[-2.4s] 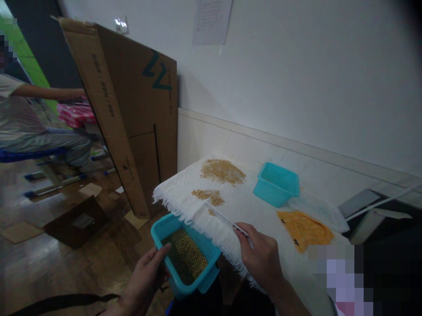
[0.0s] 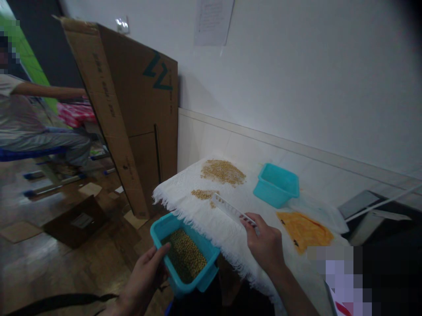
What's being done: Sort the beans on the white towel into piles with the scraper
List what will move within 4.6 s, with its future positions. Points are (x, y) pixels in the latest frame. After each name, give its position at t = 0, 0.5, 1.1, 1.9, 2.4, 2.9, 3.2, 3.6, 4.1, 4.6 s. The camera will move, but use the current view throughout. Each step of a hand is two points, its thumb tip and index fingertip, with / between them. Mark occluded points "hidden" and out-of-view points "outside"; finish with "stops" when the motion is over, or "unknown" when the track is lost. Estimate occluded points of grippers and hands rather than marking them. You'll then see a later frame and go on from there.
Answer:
white slotted plastic scraper: (233, 215) (228, 217) (209, 238) (240, 216) (237, 218) (232, 215) (222, 216) (202, 238) (240, 213) (234, 214)
left hand: (173, 244)/(173, 251) (172, 244)/(169, 255) (172, 242)/(169, 254) (170, 243)/(168, 255) (171, 243)/(167, 258) (172, 243)/(168, 257) stops
right hand: (246, 219)/(243, 218) (241, 220)/(237, 219) (233, 243)/(220, 238) (253, 223)/(250, 221) (249, 223)/(246, 221) (243, 220)/(241, 218) (236, 221)/(231, 219) (228, 249)/(215, 243) (253, 220)/(251, 217) (248, 222)/(244, 219)

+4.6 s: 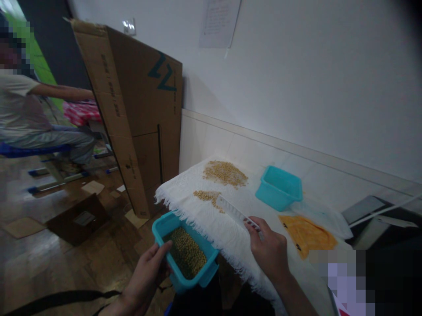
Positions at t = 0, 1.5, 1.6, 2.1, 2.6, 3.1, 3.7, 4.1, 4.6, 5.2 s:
white slotted plastic scraper: (237, 216) (242, 234) (239, 232) (232, 238) (234, 225) (229, 226) (229, 217) (230, 213) (224, 217) (220, 212)
right hand: (250, 224)/(246, 221) (256, 243)/(252, 239) (255, 244)/(250, 241) (247, 245)/(240, 242) (248, 236)/(243, 232) (244, 233)/(239, 232) (241, 227)/(237, 224) (243, 220)/(240, 219) (238, 222)/(233, 221) (232, 219)/(228, 218)

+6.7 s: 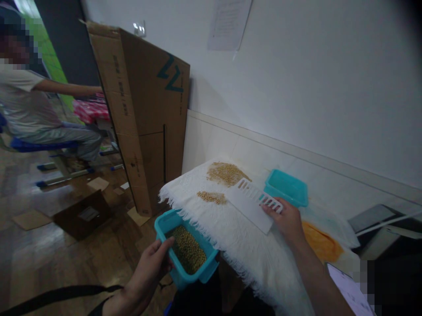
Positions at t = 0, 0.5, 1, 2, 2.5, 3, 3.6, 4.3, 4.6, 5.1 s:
white slotted plastic scraper: (254, 204) (243, 200) (244, 210) (246, 227) (246, 226) (237, 228) (234, 215) (238, 222) (238, 225) (221, 234)
right hand: (261, 204)/(264, 202) (251, 205)/(252, 204) (253, 215)/(254, 213) (257, 231)/(256, 229) (257, 231)/(256, 230) (250, 237)/(246, 235) (248, 221)/(245, 220) (249, 227)/(247, 225) (250, 230)/(247, 228) (238, 238)/(231, 236)

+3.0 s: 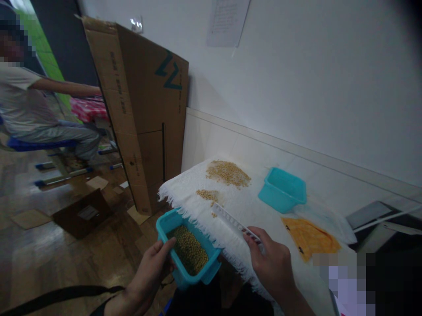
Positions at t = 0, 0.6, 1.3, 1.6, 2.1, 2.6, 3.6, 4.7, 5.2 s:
white slotted plastic scraper: (236, 226) (234, 213) (237, 220) (238, 222) (220, 232) (243, 220) (220, 233) (241, 216) (238, 217)
right hand: (250, 234)/(245, 232) (247, 219)/(244, 217) (248, 225)/(246, 223) (249, 228)/(246, 225) (237, 235)/(231, 234) (257, 228)/(254, 225) (235, 241)/(227, 236) (251, 222)/(250, 219) (249, 222)/(248, 219)

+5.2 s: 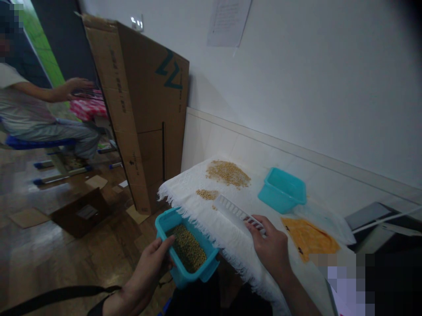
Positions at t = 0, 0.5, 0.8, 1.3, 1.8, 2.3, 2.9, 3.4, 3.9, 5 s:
teal plastic tub with beans: (187, 246) (187, 246) (187, 246) (187, 246) (185, 245) (179, 238) (176, 236) (176, 236) (176, 236) (175, 233)
white slotted plastic scraper: (238, 217) (234, 220) (224, 227) (224, 204) (235, 204) (207, 187) (205, 188) (205, 191) (203, 198) (207, 185)
small pile of yellow beans: (208, 195) (208, 195) (201, 192) (201, 192) (201, 192) (199, 193) (197, 194) (196, 197) (205, 193) (197, 193)
left hand: (178, 236)/(172, 249) (178, 236)/(174, 248) (179, 236)/(174, 248) (177, 235)/(172, 249) (175, 235)/(171, 247) (169, 230)/(167, 241) (166, 227)/(163, 239) (167, 226)/(162, 239) (167, 226)/(163, 239) (165, 224)/(161, 236)
right hand: (249, 222)/(248, 220) (245, 224)/(242, 222) (237, 233)/(231, 231) (235, 208)/(235, 207) (242, 201)/(245, 201) (216, 192)/(215, 190) (216, 195)/(214, 192) (215, 195)/(213, 193) (214, 203)/(211, 200) (216, 191)/(214, 188)

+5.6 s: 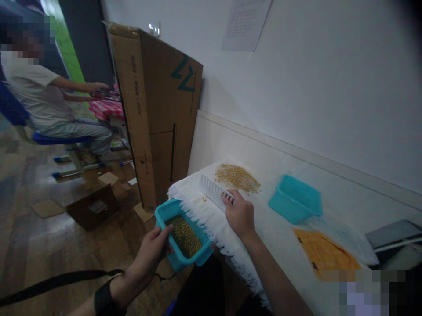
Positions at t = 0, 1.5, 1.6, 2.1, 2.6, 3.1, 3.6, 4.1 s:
white slotted plastic scraper: (216, 191) (218, 189) (217, 189) (215, 189) (214, 191) (220, 199) (221, 207) (220, 213)
small pile of yellow beans: (206, 198) (210, 196) (209, 196) (209, 198) (208, 200) (206, 201) (221, 199) (219, 200)
right hand: (226, 198)/(224, 195) (226, 195)/(225, 191) (225, 195)/(224, 191) (224, 195)/(223, 190) (223, 198)/(222, 194) (230, 206)/(227, 202) (232, 214)/(229, 212) (233, 220)/(228, 218)

